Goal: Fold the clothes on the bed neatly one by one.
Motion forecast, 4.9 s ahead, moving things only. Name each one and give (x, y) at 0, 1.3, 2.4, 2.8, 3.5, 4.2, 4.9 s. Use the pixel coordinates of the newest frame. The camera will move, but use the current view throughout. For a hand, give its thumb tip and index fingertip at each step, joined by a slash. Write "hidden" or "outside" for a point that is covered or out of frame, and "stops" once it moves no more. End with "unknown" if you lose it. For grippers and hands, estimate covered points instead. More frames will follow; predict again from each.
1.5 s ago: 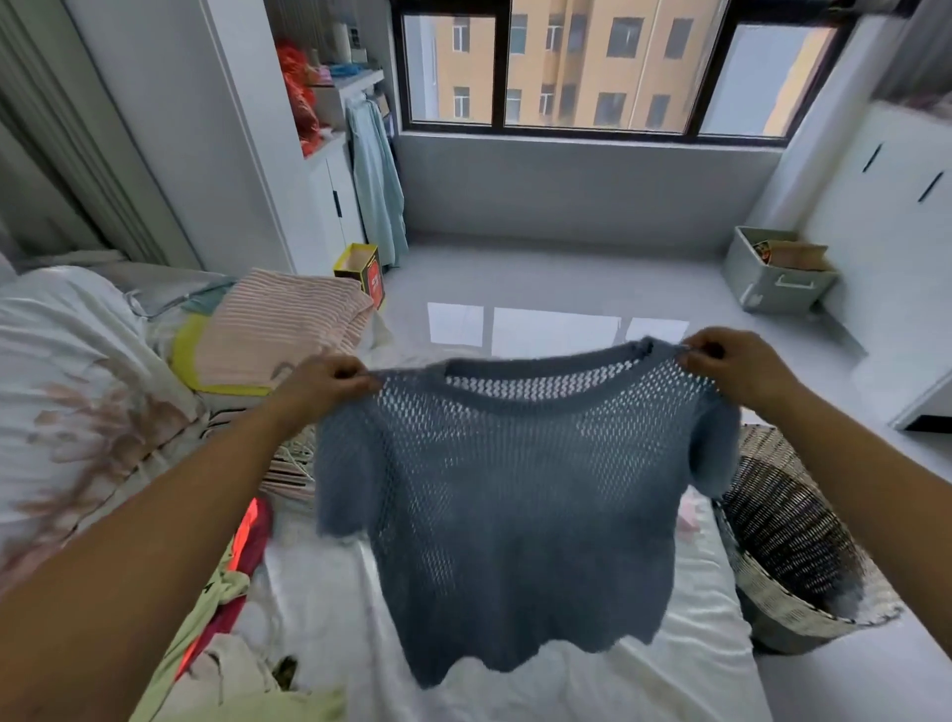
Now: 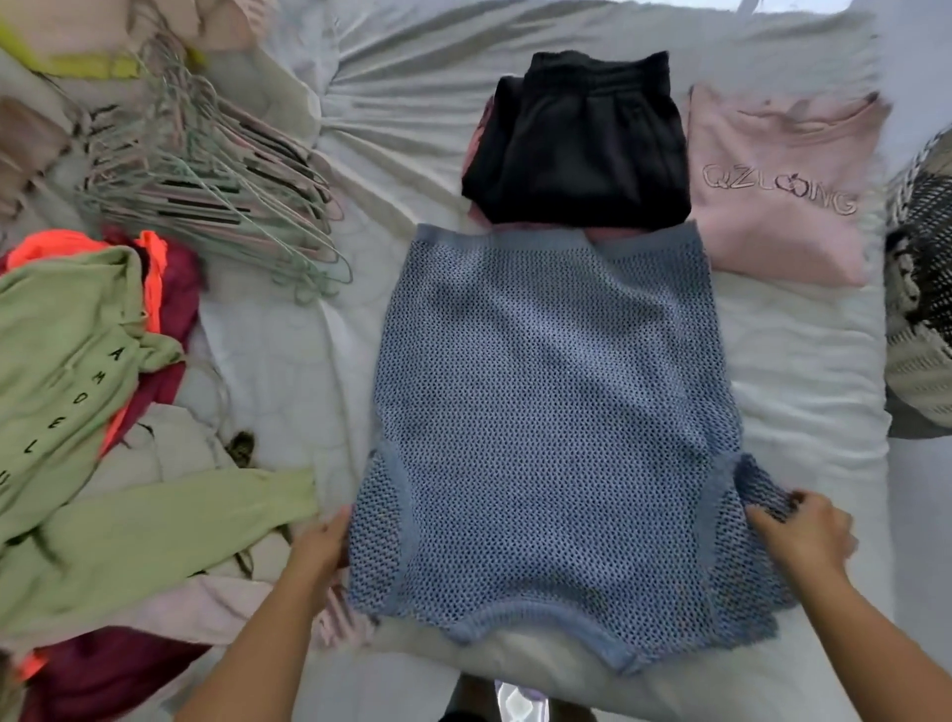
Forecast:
blue knit short-sleeve sweater: (558, 439) (596, 428) (590, 436) (544, 436) (543, 438) (544, 382) (538, 369)
left hand: (356, 506)/(359, 527) (536, 478)/(508, 467) (558, 524)/(558, 510) (500, 502)/(498, 500) (476, 541)/(450, 542) (453, 342)/(477, 337) (477, 356)/(466, 354)
right hand: (750, 514)/(785, 507) (595, 500)/(613, 485) (725, 507)/(731, 508) (554, 465)/(568, 480) (591, 559)/(610, 545) (648, 340)/(643, 350) (600, 382)/(601, 381)

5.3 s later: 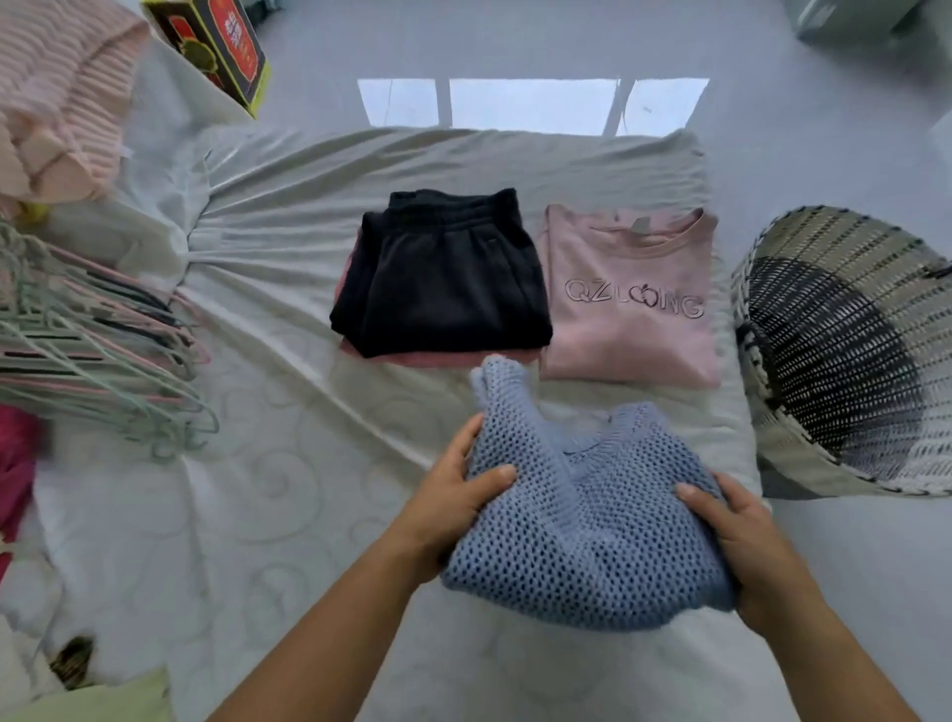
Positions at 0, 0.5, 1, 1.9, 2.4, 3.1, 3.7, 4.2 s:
blue knit short-sleeve sweater: (588, 514) (622, 300) (628, 307) hidden hidden hidden hidden hidden
light green hoodie with black letters: (89, 704) hidden hidden outside outside hidden hidden hidden
left hand: (512, 468)/(498, 413) (571, 295)/(535, 276) (567, 350)/(553, 309) outside outside outside unknown
right hand: (666, 480)/(666, 467) (701, 301)/(712, 292) (709, 343)/(734, 334) (156, 620)/(146, 622) (12, 616)/outside outside unknown

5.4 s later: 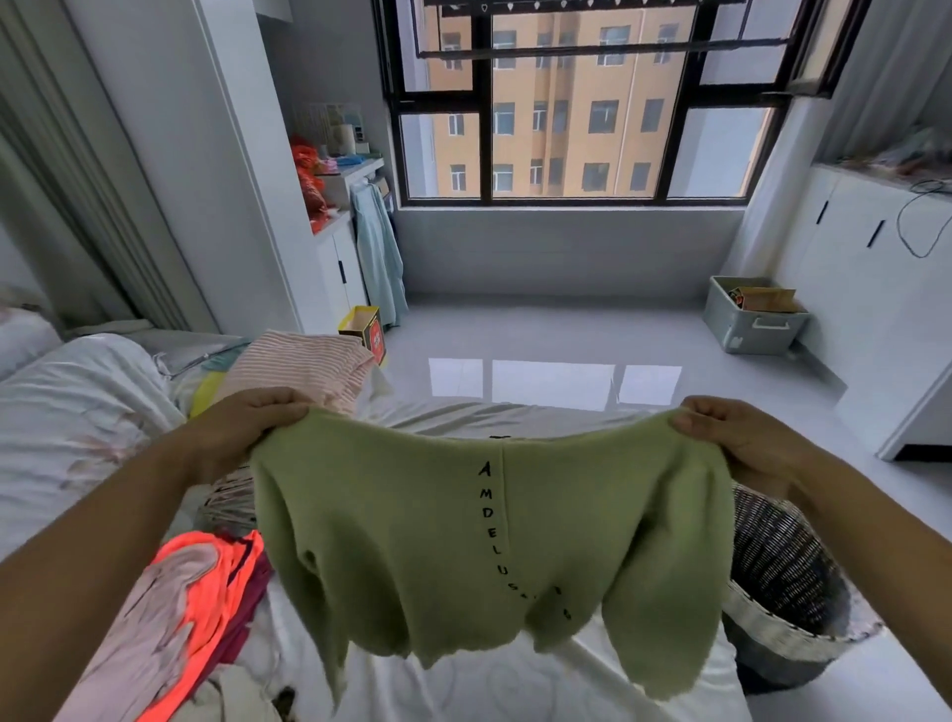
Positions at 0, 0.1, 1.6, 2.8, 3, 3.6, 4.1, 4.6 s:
light green hoodie with black letters: (491, 536) (481, 552) (518, 686) (518, 675) (518, 678) (518, 677) (519, 675) (519, 667)
left hand: (315, 408)/(322, 420) (322, 434)/(316, 450) outside (463, 685)/(458, 671) (457, 672)/(446, 660) (441, 676)/(426, 694) (443, 692)/(441, 684) (462, 657)/(439, 648)
right hand: (680, 428)/(684, 435) (676, 405)/(679, 422) outside (577, 719)/(581, 705) (562, 675)/(569, 658) (608, 686)/(617, 698) (597, 700)/(594, 699) (582, 668)/(598, 665)

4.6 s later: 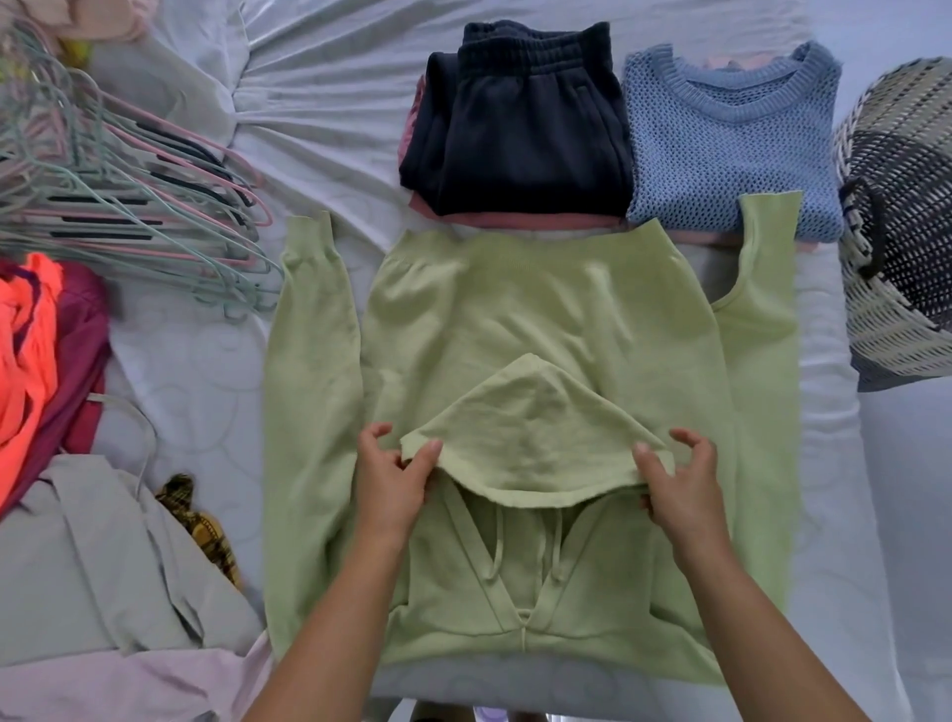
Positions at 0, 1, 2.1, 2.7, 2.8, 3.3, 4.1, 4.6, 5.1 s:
light green hoodie with black letters: (533, 444) (532, 442) (528, 424) (528, 431) (523, 428) (569, 426) (580, 443) (589, 435) (584, 463)
left hand: (437, 437)/(399, 424) (525, 511)/(507, 446) (359, 319)/(344, 326) (315, 458)/(303, 460) (314, 450)/(312, 447) (470, 529)/(456, 499) (431, 386)/(419, 391) (486, 320)/(481, 316) (581, 702)/(520, 578)
right hand: (638, 440)/(661, 429) (563, 486)/(582, 437) (628, 362)/(648, 321) (448, 446)/(447, 406) (440, 445)/(445, 399) (499, 412)/(498, 412) (530, 394)/(546, 385) (635, 367)/(641, 376) (768, 327)/(760, 321)

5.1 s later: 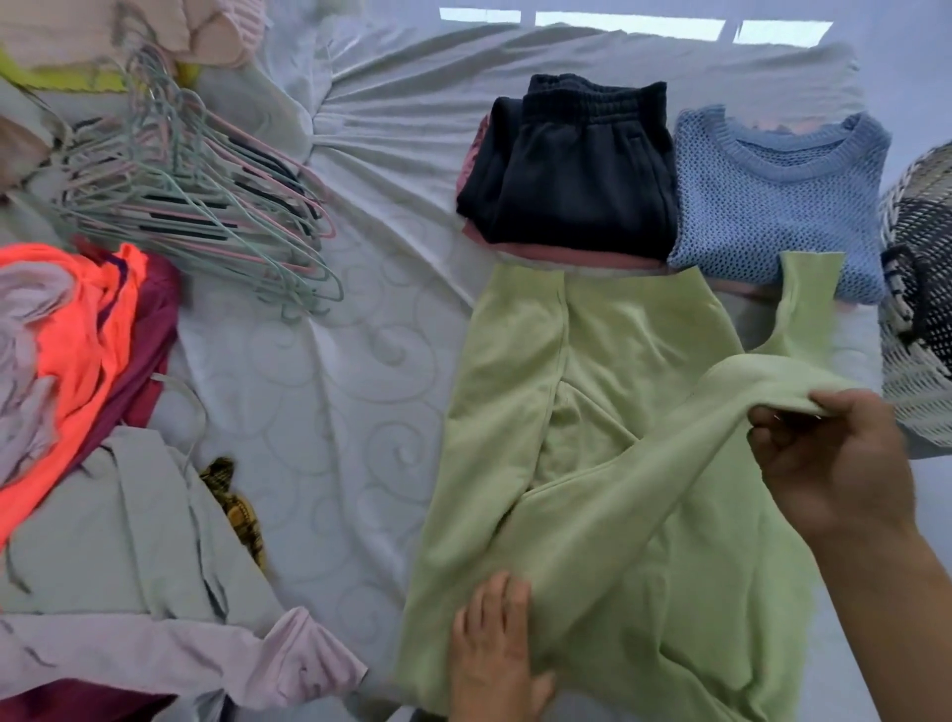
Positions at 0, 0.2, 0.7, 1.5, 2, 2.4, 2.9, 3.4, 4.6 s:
light green hoodie with black letters: (610, 491) (610, 492) (605, 480) (618, 470) (620, 468) (620, 461) (617, 475) (611, 464) (602, 466)
left hand: outside/(533, 599) (508, 650)/(523, 618) (459, 603)/(455, 593) (400, 707)/(403, 700) (441, 676)/(414, 649) (500, 595)/(477, 538) (634, 572)/(612, 542) (655, 493)/(678, 460) (656, 511)/(626, 503)
right hand: (804, 380)/(796, 373) (871, 374)/(835, 372) (533, 318)/(533, 310) (575, 481)/(569, 495) (562, 510)/(568, 501) (536, 530)/(530, 490) (704, 560)/(717, 537) (763, 538)/(788, 549) (714, 499)/(678, 481)

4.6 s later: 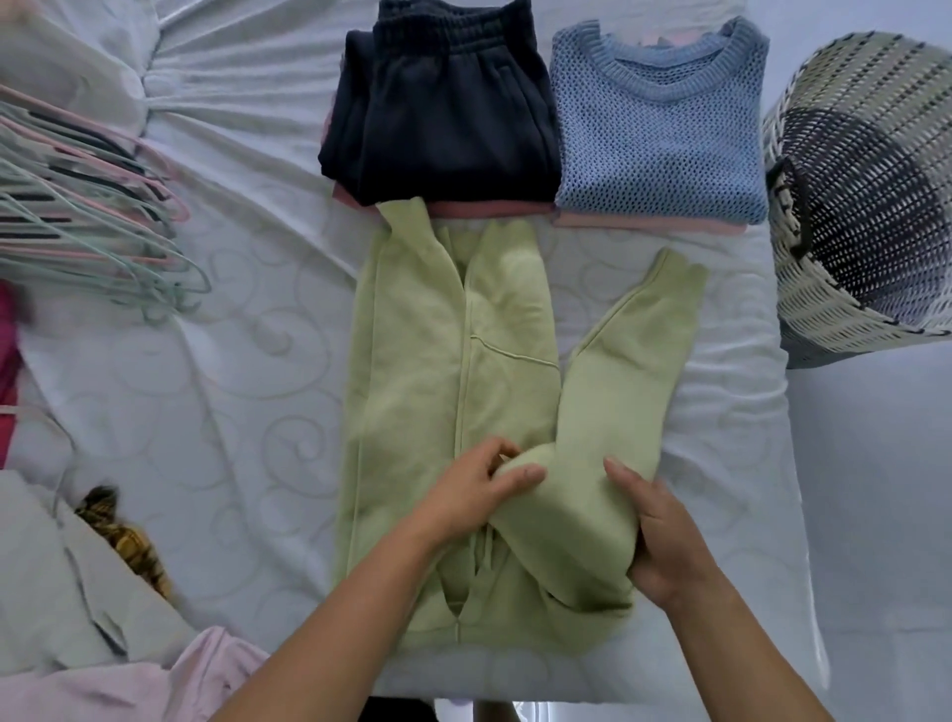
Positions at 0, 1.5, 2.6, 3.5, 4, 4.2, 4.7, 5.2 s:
light green hoodie with black letters: (498, 432) (456, 445) (454, 440) (440, 464) (454, 329) (456, 331) (458, 342) (457, 334)
left hand: (552, 469)/(530, 463) (466, 520)/(446, 505) (435, 502)/(412, 512) (330, 550)/(324, 520) (315, 227)/(372, 278) (330, 286)/(341, 311) (371, 360)/(358, 371) (435, 340)/(418, 309)
right hand: (601, 450)/(575, 435) (628, 279)/(613, 256) (537, 593)/(555, 594) (566, 540)/(554, 512) (563, 240)/(540, 286) (542, 295)/(552, 318) (539, 361)/(553, 380) (473, 331)/(490, 307)

